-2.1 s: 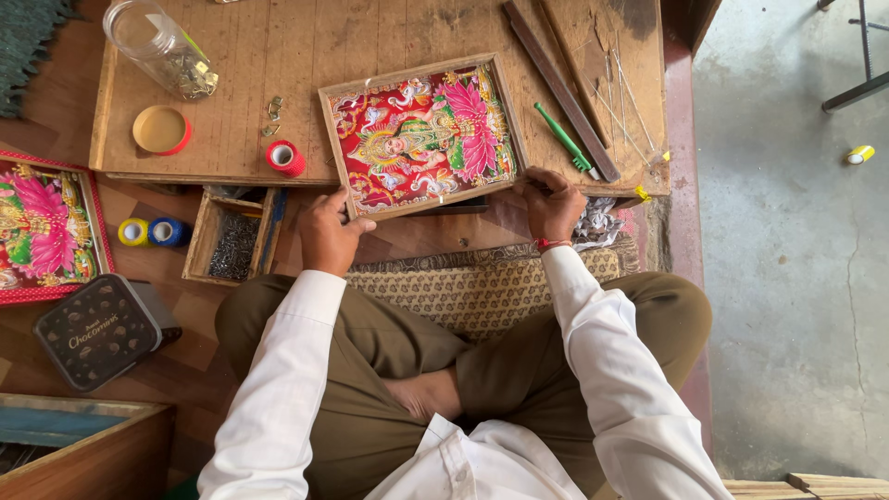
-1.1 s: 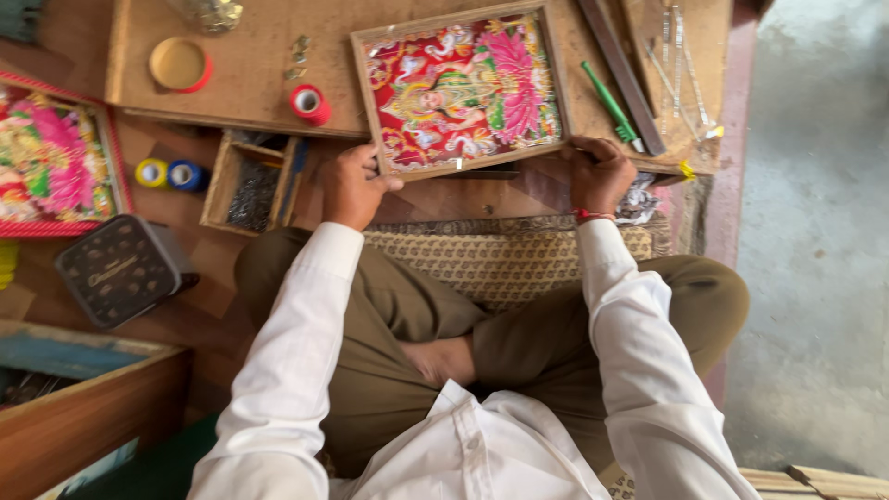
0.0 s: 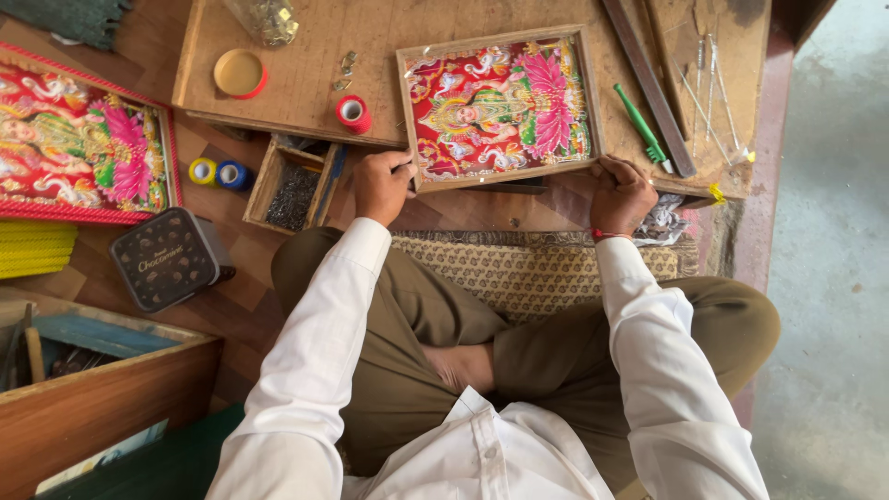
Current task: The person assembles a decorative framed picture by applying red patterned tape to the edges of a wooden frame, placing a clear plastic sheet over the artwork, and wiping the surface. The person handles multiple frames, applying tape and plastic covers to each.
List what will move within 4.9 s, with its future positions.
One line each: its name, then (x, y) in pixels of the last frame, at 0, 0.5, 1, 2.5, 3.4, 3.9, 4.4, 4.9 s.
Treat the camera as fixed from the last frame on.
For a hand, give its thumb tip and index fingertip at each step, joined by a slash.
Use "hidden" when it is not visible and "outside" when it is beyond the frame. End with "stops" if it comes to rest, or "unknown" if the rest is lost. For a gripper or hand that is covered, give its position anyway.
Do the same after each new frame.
roll of red patterned tape: (353, 114) (353, 114) (367, 110) (385, 209) (393, 208) (403, 204) stops
left hand: (414, 164)/(412, 150) (406, 162)/(396, 142) (376, 127)/(367, 112) (417, 212)/(388, 209) (415, 204)/(404, 196) (430, 202)/(415, 196) stops
right hand: (601, 166)/(603, 157) (600, 165)/(604, 155) (570, 178)/(578, 163) (604, 167)/(609, 173) (607, 172)/(611, 177) (619, 168)/(625, 174) stops

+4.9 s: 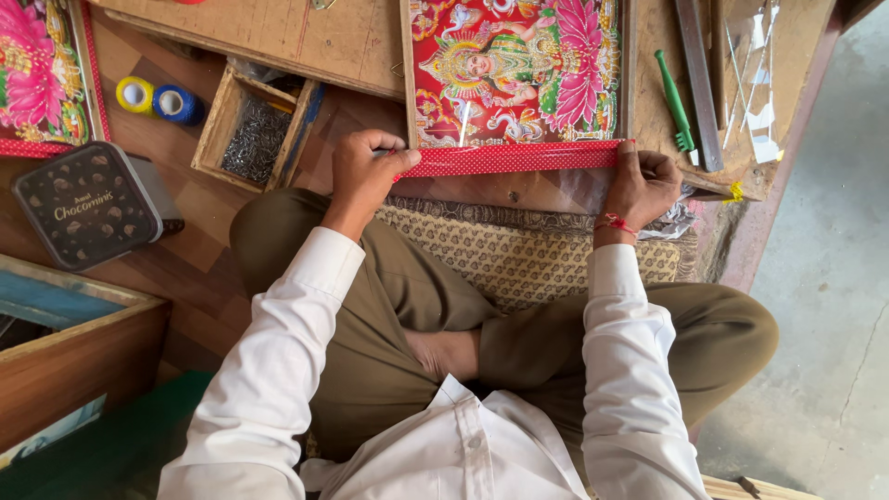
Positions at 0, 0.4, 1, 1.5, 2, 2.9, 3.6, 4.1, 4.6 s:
wooden framed goddess picture: (517, 67) (517, 67) (517, 67) (517, 67) (513, 68) (509, 51) (512, 50) (508, 51) (509, 64)
left hand: (415, 155)/(406, 150) (416, 150)/(409, 145) (417, 146)/(415, 143) (416, 148)/(413, 142) (442, 156)/(425, 111) (429, 139)/(415, 97) (468, 143)/(436, 80) (444, 138)/(429, 83) (433, 94)/(401, 60)
right hand: (627, 141)/(640, 153) (630, 141)/(638, 134) (440, 189)/(440, 133) (546, 173)/(618, 123) (580, 138)/(608, 117) (568, 151)/(598, 112) (534, 151)/(599, 108) (568, 145)/(590, 105) (605, 131)/(614, 86)

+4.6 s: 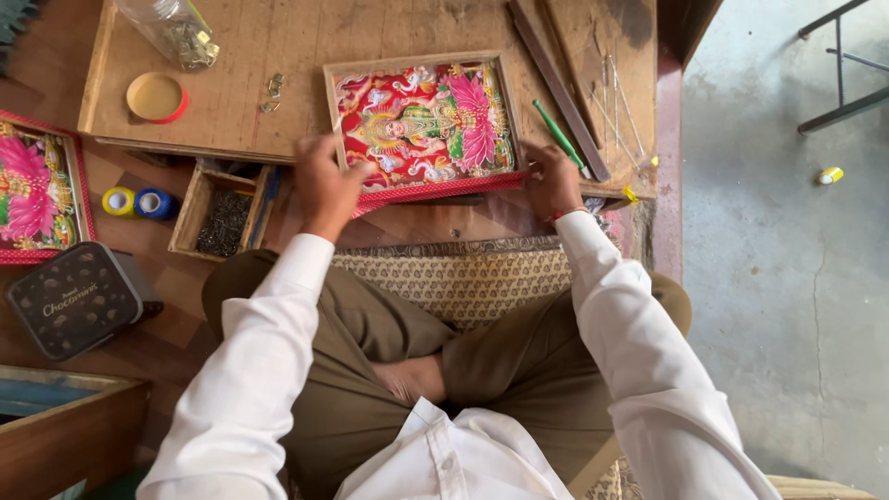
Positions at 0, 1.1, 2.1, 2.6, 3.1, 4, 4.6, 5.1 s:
wooden framed goddess picture: (424, 128) (411, 137) (416, 211) (428, 208) (420, 212) (420, 212) (430, 208) (433, 217)
roll of red patterned tape: hidden (553, 261) (560, 228) (563, 211) (563, 211) (544, 221) (559, 218) (563, 213)
left hand: (374, 164)/(343, 142) (411, 183)/(321, 138) (361, 174)/(358, 180) (357, 174)/(357, 183) (367, 193)/(361, 168) (526, 229)/(528, 206) (521, 211)/(516, 214) (332, 197)/(332, 183)
right hand: (526, 171)/(522, 135) (497, 196)/(489, 165) (462, 207)/(472, 178) (424, 207)/(413, 190) (423, 204)/(417, 189) (556, 205)/(552, 195) (546, 203)/(565, 185) (549, 193)/(569, 177)

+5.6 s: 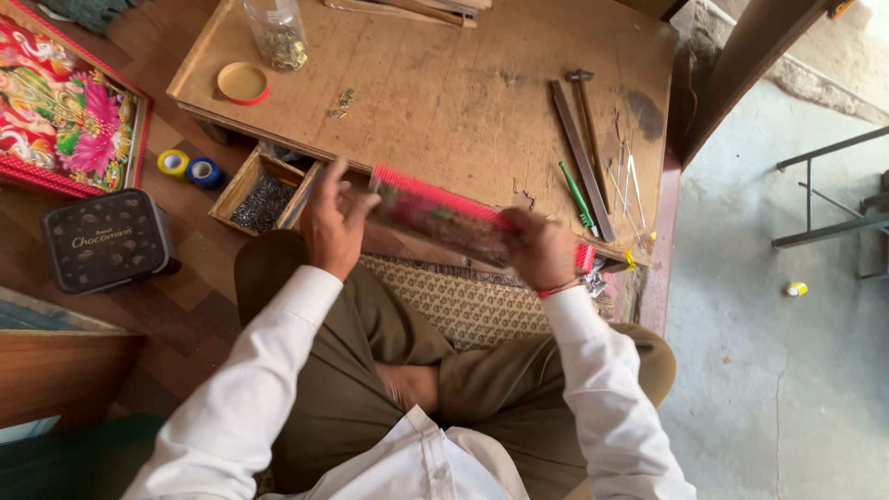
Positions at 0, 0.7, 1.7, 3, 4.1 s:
wooden framed goddess picture: (447, 218) (459, 173) (455, 160) (458, 163) (462, 163)
roll of red patterned tape: (583, 257) (496, 274) (490, 264) (363, 233) (402, 307)
left hand: (373, 200)/(346, 169) (405, 203)/(413, 212) (474, 291)/(474, 261) (384, 249)/(367, 241) (412, 318)/(418, 303)
right hand: (497, 229)/(502, 216) (511, 234)/(501, 235) (501, 229)/(491, 233) (503, 230)/(498, 234) (504, 267)/(508, 238)

